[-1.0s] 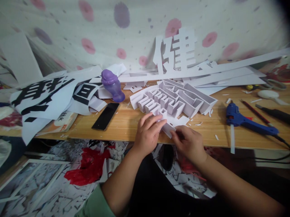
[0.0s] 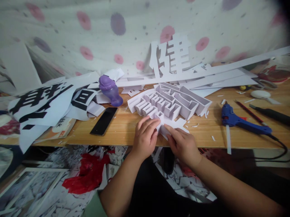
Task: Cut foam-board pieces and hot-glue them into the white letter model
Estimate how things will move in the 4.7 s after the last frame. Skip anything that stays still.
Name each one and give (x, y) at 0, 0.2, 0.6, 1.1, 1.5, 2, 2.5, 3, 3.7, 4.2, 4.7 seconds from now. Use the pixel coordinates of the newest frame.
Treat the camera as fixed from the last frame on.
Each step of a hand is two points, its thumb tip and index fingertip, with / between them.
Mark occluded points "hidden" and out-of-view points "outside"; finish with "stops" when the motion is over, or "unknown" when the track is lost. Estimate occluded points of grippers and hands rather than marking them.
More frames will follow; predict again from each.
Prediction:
left hand: (156, 132)/(161, 122) (155, 131)/(162, 124) (157, 133)/(161, 124) (157, 130)/(161, 126) (158, 131)/(161, 127) (154, 131)/(156, 130) stops

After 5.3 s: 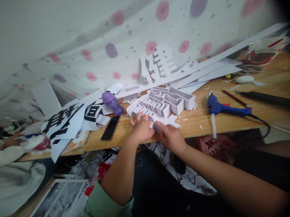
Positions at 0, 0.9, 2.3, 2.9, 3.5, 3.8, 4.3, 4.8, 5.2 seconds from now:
right hand: (162, 130)/(156, 122) (161, 130)/(155, 123) (170, 126)/(164, 113) (230, 109)/(218, 101) (165, 130)/(164, 132) (161, 131)/(165, 135) stops

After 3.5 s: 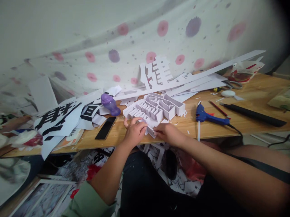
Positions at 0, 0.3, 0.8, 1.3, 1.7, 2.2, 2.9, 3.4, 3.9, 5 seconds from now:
blue hot glue gun: (208, 118) (208, 118) (208, 118) (208, 118) (208, 118) (208, 118) (208, 118) (208, 118) hidden (217, 135)
small white foam-board piece: (151, 131) (150, 131) (151, 132) (151, 133) (151, 132) (150, 132) (151, 133) (151, 134) (150, 122) (169, 142)
left hand: (145, 127)/(148, 128) (145, 127)/(148, 127) (145, 127)/(148, 127) (146, 128)/(148, 127) (146, 128)/(149, 128) (146, 127)/(149, 125) (147, 129)/(150, 127) (148, 131)/(153, 130) (147, 123)/(145, 123) (164, 143)/(163, 144)

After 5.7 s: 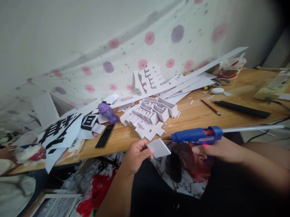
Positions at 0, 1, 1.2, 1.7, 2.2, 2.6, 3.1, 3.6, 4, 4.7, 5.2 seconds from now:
blue hot glue gun: hidden (197, 142) (198, 142) (200, 138) (200, 139) (198, 141) (196, 145) (194, 148) (193, 150) (195, 144) (198, 141)
small white foam-board piece: (159, 148) (151, 146) (150, 144) (154, 139) (155, 140) (154, 139) (152, 139) (151, 137) (150, 135) (151, 140) (153, 141)
left hand: (153, 150)/(154, 150) (147, 147)/(147, 148) (146, 145)/(145, 147) (153, 145)/(152, 155) (154, 145)/(153, 154) (152, 144)/(152, 153) (151, 144)/(149, 156) (150, 143)/(147, 154) (149, 143)/(147, 152) (149, 144)/(147, 156) (151, 146)/(149, 158)

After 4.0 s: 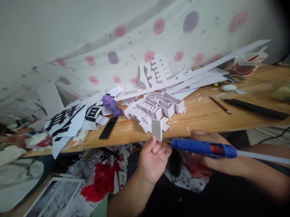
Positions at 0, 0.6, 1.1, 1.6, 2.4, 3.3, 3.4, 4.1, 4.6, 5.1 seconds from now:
blue hot glue gun: (203, 148) (205, 142) (209, 139) (216, 114) (207, 111) stops
small white foam-board piece: (156, 130) (156, 135) (160, 136) (148, 134) (152, 129) (149, 130) stops
left hand: (155, 137)/(152, 147) (154, 139)/(152, 151) (157, 141)/(154, 153) (144, 135)/(142, 138) (153, 129)/(153, 130) (140, 130)/(142, 126) (139, 131)/(143, 126) (139, 130)/(143, 126) (138, 130)/(142, 126) (141, 132)/(144, 126)
right hand: (195, 156)/(202, 160) (195, 147)/(205, 151) (197, 145)/(209, 150) (212, 117)/(214, 116) (153, 132)/(154, 131) (152, 129)/(154, 132) (152, 129)/(155, 133) (151, 130)/(154, 134) stops

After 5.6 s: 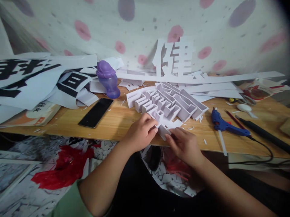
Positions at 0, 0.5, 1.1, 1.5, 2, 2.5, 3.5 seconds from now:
left hand: (155, 129)/(157, 128) (150, 128)/(153, 132) (151, 130)/(155, 130) (150, 130)/(155, 130) (151, 129)/(154, 130) (153, 132)/(157, 126) (153, 131)/(148, 116)
right hand: (167, 136)/(167, 137) (167, 135)/(169, 140) (168, 136)/(172, 143) (167, 135)/(172, 143) (168, 135)/(168, 139) (225, 139)/(221, 138) (252, 163)/(244, 161)

